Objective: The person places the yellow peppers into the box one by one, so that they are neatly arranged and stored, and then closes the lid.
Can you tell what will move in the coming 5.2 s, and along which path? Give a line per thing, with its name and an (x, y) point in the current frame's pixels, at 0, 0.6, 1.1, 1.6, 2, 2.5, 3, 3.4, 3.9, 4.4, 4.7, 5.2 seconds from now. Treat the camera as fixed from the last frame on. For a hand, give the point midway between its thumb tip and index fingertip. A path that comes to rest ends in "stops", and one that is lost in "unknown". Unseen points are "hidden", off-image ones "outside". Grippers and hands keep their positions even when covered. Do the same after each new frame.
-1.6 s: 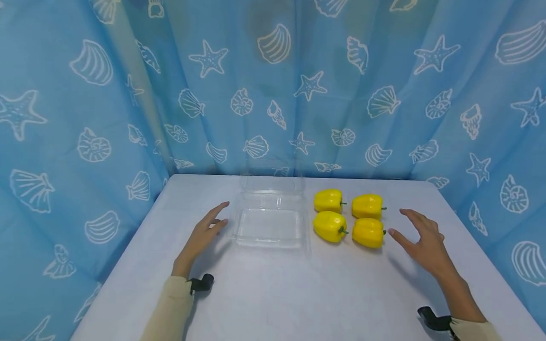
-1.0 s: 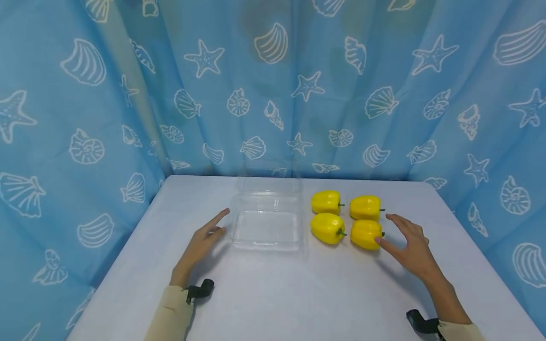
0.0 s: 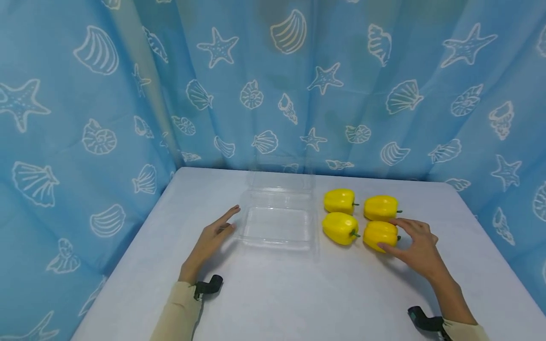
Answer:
yellow bell pepper: (381, 236) (384, 231) (384, 227) (382, 223) (376, 219) (364, 213) (354, 211) (348, 209) (338, 205) (329, 204) (325, 204) (321, 204)
right hand: (383, 230) (388, 226) (389, 221) (386, 217) (381, 214) (369, 207) (359, 205) (353, 204) (343, 201) (333, 200) (330, 200) (326, 199)

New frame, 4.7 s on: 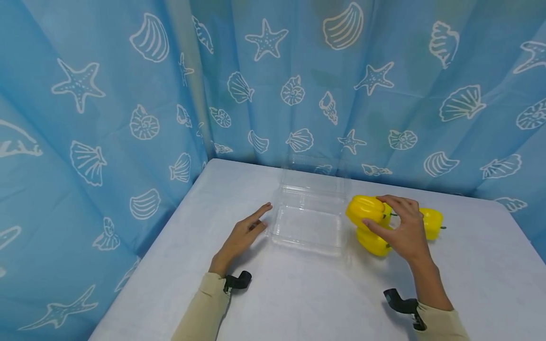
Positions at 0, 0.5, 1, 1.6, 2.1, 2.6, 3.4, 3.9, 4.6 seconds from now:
yellow bell pepper: (365, 211) (361, 211) (355, 209) (344, 208) (337, 207) (331, 206) (317, 204) (310, 204) (303, 202)
right hand: (370, 207) (365, 206) (360, 205) (350, 204) (343, 202) (336, 201) (321, 200) (315, 200) (307, 199)

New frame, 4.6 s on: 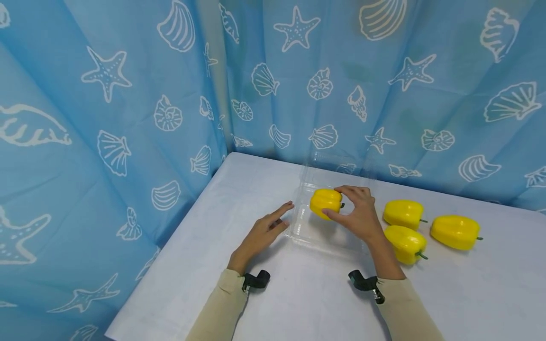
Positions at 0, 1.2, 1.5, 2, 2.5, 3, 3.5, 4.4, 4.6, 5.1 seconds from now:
yellow bell pepper: (326, 203) (315, 206) stops
right hand: (330, 200) (318, 201) (317, 201) (321, 198) (338, 199) (364, 205) (380, 211) (401, 224) (407, 227) (411, 229)

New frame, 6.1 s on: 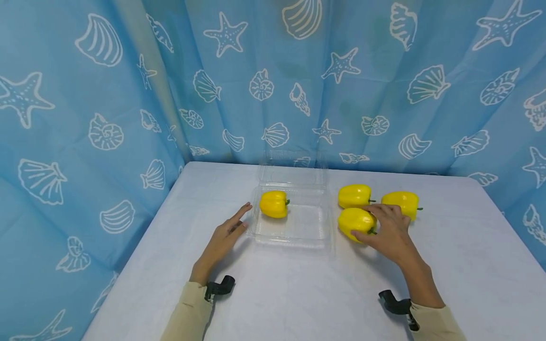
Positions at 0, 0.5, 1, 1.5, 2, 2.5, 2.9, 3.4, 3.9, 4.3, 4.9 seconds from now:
yellow bell pepper: (357, 224) (360, 216) (355, 209) (346, 204) (337, 202) (326, 199) (319, 197) (313, 197) (309, 198) (308, 200) (307, 203)
right hand: (358, 218) (363, 211) (357, 205) (349, 200) (341, 198) (330, 195) (323, 193) (317, 193) (313, 194) (312, 196) (310, 198)

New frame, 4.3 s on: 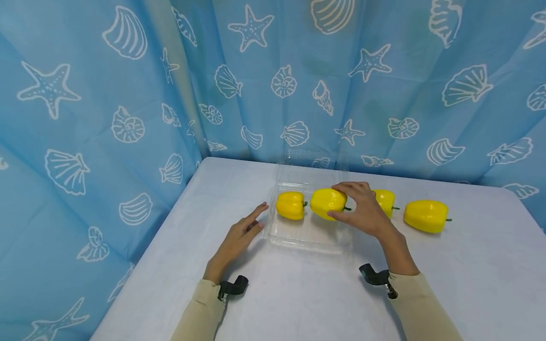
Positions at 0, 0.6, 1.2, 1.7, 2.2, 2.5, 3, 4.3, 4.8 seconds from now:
right hand: (332, 200) (330, 201) (328, 203) (327, 204) (326, 206) (327, 205) (340, 197) (387, 195) (402, 196)

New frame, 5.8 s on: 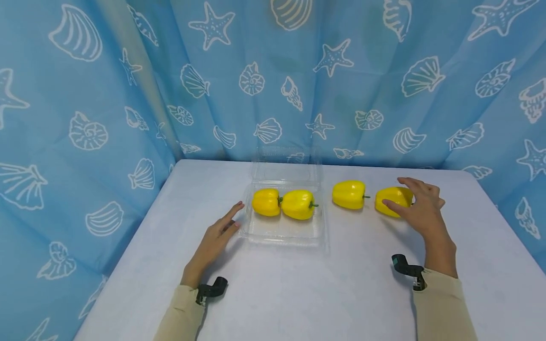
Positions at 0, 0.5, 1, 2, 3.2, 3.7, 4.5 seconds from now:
yellow bell pepper: (393, 202) (393, 202) (394, 201) (391, 196) (373, 191) (362, 193) (345, 194)
right hand: (390, 188) (397, 191) (396, 193) (394, 188) (377, 185) (366, 187) (351, 191)

